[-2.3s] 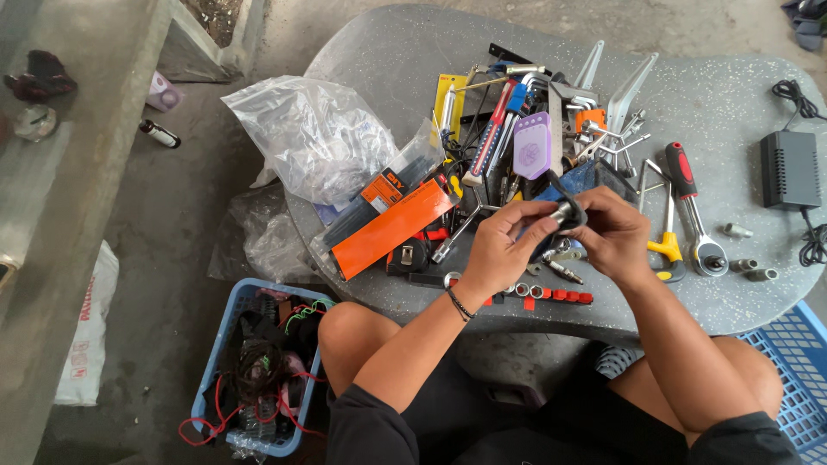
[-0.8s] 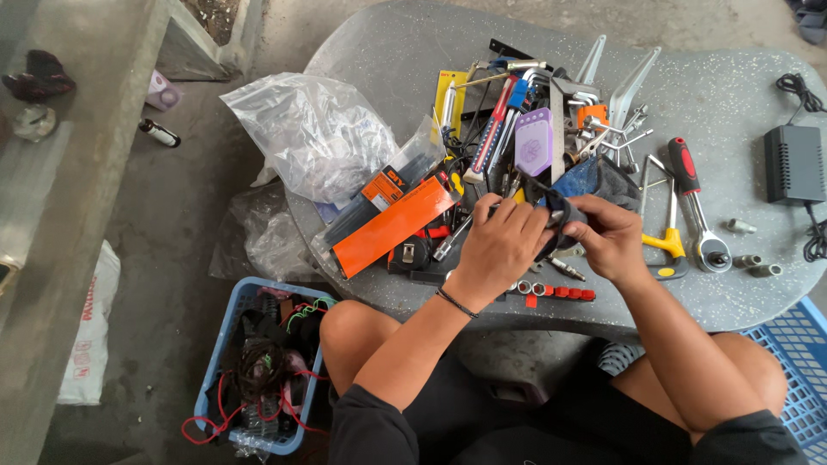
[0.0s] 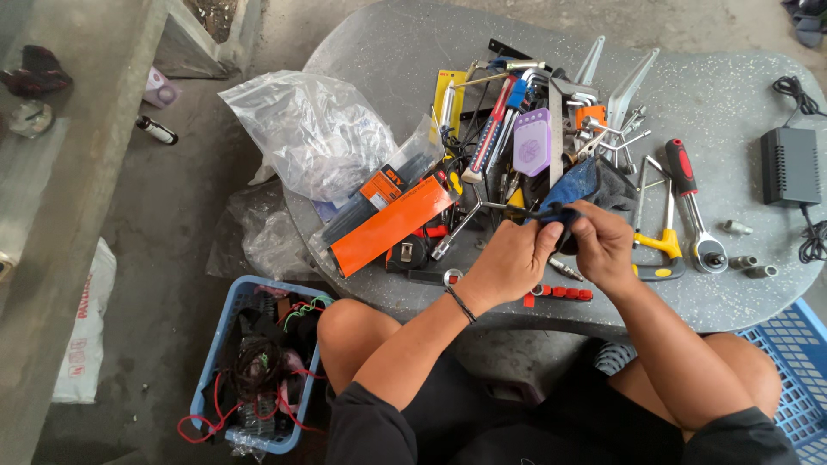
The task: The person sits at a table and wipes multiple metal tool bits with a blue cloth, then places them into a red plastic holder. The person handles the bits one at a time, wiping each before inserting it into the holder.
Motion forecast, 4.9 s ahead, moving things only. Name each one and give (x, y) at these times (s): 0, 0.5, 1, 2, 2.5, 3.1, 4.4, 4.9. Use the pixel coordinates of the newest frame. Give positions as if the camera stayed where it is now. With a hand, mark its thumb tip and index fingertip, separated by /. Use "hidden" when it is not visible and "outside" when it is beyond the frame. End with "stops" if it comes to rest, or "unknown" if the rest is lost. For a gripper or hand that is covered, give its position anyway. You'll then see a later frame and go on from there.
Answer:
silver metal socket: hidden hidden (566, 231) (559, 284) stops
left hand: (559, 225)/(549, 247) (557, 228)/(545, 239) (559, 244)/(564, 221) (539, 308)/(528, 285) (536, 301)/(533, 289) (534, 300)/(528, 293) (481, 319)/(487, 270) (468, 295)/(459, 280)
right hand: (576, 219)/(563, 214) (580, 224)/(570, 209) (622, 178)/(628, 163) (566, 296)/(555, 274) (559, 299)/(549, 279) (557, 299)/(551, 280) (557, 325)/(572, 250) (489, 312)/(475, 224)

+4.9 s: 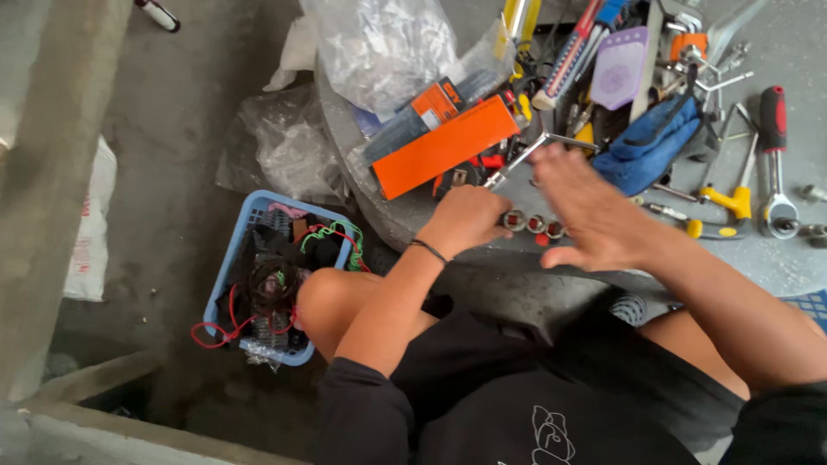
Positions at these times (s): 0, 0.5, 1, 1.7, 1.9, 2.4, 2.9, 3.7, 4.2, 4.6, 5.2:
small shiny metal socket: (814, 194) (814, 194) (814, 194) (814, 194) (814, 194) (821, 201) (681, 276) (742, 274) (716, 263) stops
dull silver metal socket: outside outside outside outside outside outside outside outside outside (742, 282) (676, 277)
left hand: (507, 237)/(498, 218) (507, 221)/(500, 215) (541, 254)/(543, 196) (637, 248)/(638, 193) (637, 239)/(638, 191) (633, 233)/(636, 192) (657, 287)/(685, 256) (668, 269)/(671, 256) (668, 249)/(675, 237) (661, 252)/(667, 235) (655, 283)/(670, 267)
right hand: (549, 263)/(545, 159) (499, 246)/(510, 140) (645, 257)/(661, 192) outside (823, 216)/outside (805, 209)/(826, 198) (690, 290)/(693, 269) (735, 271)/(747, 255) (814, 262)/outside (755, 290)/(727, 283) (660, 290)/(666, 268)

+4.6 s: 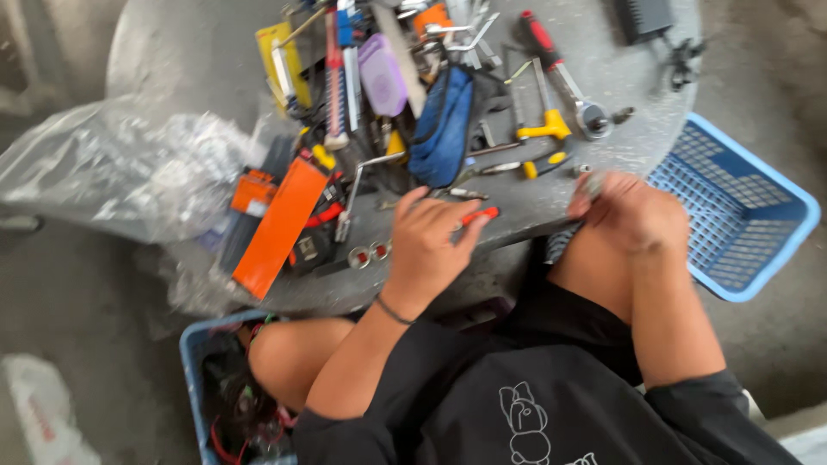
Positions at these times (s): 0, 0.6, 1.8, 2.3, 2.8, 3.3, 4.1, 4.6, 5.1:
blue and grey cloth: (447, 125) (447, 125) (436, 114) (452, 122) (426, 173) (423, 164) (424, 166) (443, 164) (422, 162)
dull silver metal socket: (594, 185) (518, 228) (379, 181) (394, 169) (392, 184) (395, 184) (402, 185) (407, 186) (413, 184)
left hand: (483, 221)/(476, 206) (506, 241)/(504, 225) (382, 189)/(381, 159) (394, 182)/(398, 159) (402, 196)/(393, 176) (403, 184)/(376, 168) (411, 205)/(404, 214) (400, 193)/(364, 193) (422, 196)/(410, 180)
right hand: (611, 183)/(590, 188) (529, 234)/(523, 213) (437, 158)/(410, 140) (457, 105)/(466, 119) (429, 191)/(413, 168) (432, 152)/(435, 148) (436, 178)/(430, 167) (460, 175)/(455, 152) (443, 176)/(438, 162)

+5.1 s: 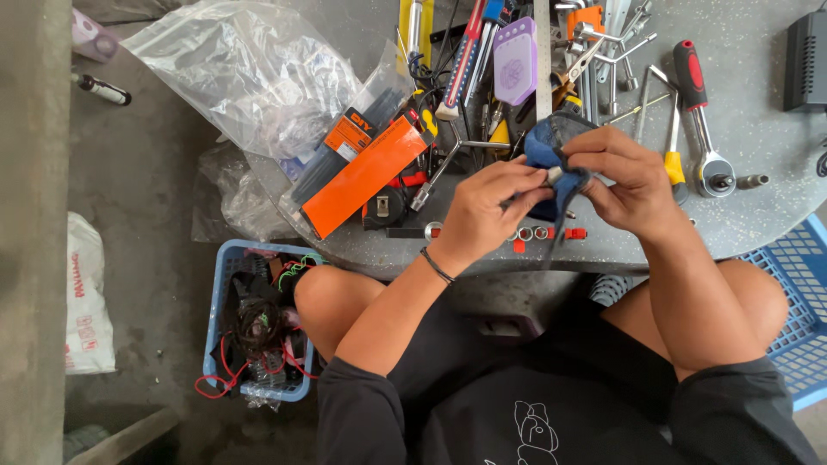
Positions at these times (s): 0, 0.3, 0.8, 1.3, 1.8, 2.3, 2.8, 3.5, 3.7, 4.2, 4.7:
blue and grey cloth: (556, 158) (560, 159) (557, 153) (548, 164) (541, 170) (547, 185) (548, 179) (578, 153) stops
dull silver metal socket: (553, 174) (549, 176) (541, 178) (534, 180) (537, 184) (540, 188) (542, 192) (517, 158) (550, 193) (567, 240) (555, 238)
left hand: (547, 189)/(544, 170) (540, 189)/(551, 170) (534, 182)/(549, 159) (532, 181)/(538, 158) (515, 194)/(497, 170) (531, 197)/(508, 189) (543, 202)/(525, 216) (518, 169)/(503, 143) (544, 200)/(529, 166) (535, 263)/(544, 202) (539, 245)/(526, 235)
right hand: (570, 179)/(572, 163) (567, 166)/(569, 153) (552, 177)/(556, 156) (554, 169)/(559, 156) (542, 208)/(540, 192) (547, 207)/(548, 182) (549, 200)/(549, 176) (626, 127)/(641, 99) (574, 210)/(579, 167) (568, 251)/(564, 227) (560, 247)/(554, 225)

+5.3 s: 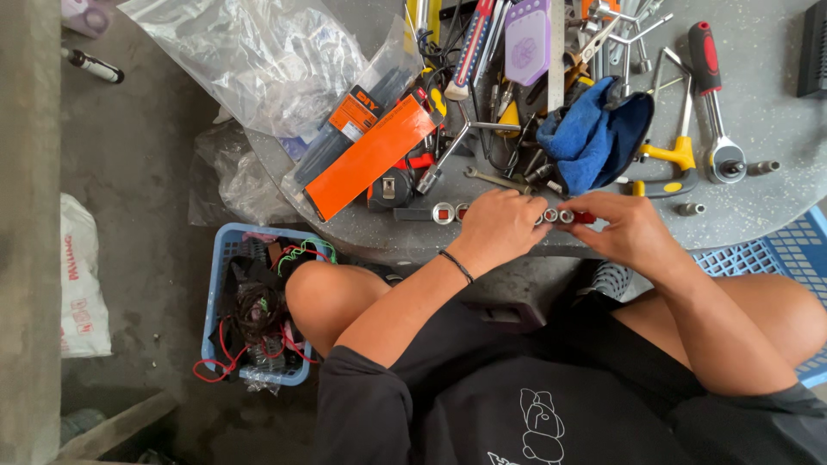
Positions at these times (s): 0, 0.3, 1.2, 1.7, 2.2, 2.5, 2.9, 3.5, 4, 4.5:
blue and grey cloth: (594, 134) (594, 134) (594, 134) (594, 134) (594, 134) (594, 134) (582, 141) (600, 122) (563, 169) (555, 170)
tarnished metal socket: (764, 167) (764, 167) (764, 167) (697, 185) (579, 183) (568, 175) (527, 150) (554, 128) hidden hidden
left hand: (548, 227)/(533, 218) (549, 232)/(535, 211) (578, 240)/(570, 193) (593, 216)/(595, 175) (570, 201)/(567, 185) (569, 191)/(565, 160) (531, 163)/(540, 136) (552, 149)/(549, 128) (543, 162)/(538, 103) (543, 153)/(547, 144)
right hand: (571, 228)/(563, 203) (628, 210)/(631, 183) (765, 196)/(782, 171) (707, 191)/(703, 170) (588, 181)/(577, 167) (590, 168)/(586, 151) (611, 120)/(631, 101) (621, 123)/(618, 118) (577, 143)/(573, 130) (572, 163)/(564, 154)

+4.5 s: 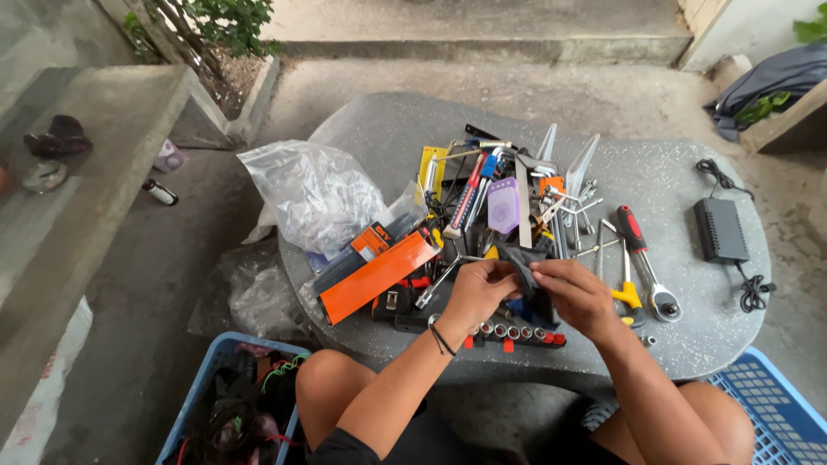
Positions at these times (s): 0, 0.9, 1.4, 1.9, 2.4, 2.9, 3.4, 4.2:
blue and grey cloth: (532, 284) (531, 282) (526, 269) (548, 277) (533, 273) (533, 277) (534, 270) (557, 277)
left hand: (522, 275)/(525, 269) (527, 286)/(526, 275) (519, 268)/(525, 269) (534, 292)/(540, 282) (525, 270)/(530, 261) (522, 268)/(528, 263) (522, 267)/(529, 258) (540, 279)/(538, 259)
right hand: (545, 284)/(538, 274) (552, 279)/(545, 272) (547, 277)/(541, 275) (566, 254)/(566, 256) (542, 277)/(542, 253) (537, 276)/(535, 254) (541, 274)/(548, 265) (577, 247)/(576, 251)

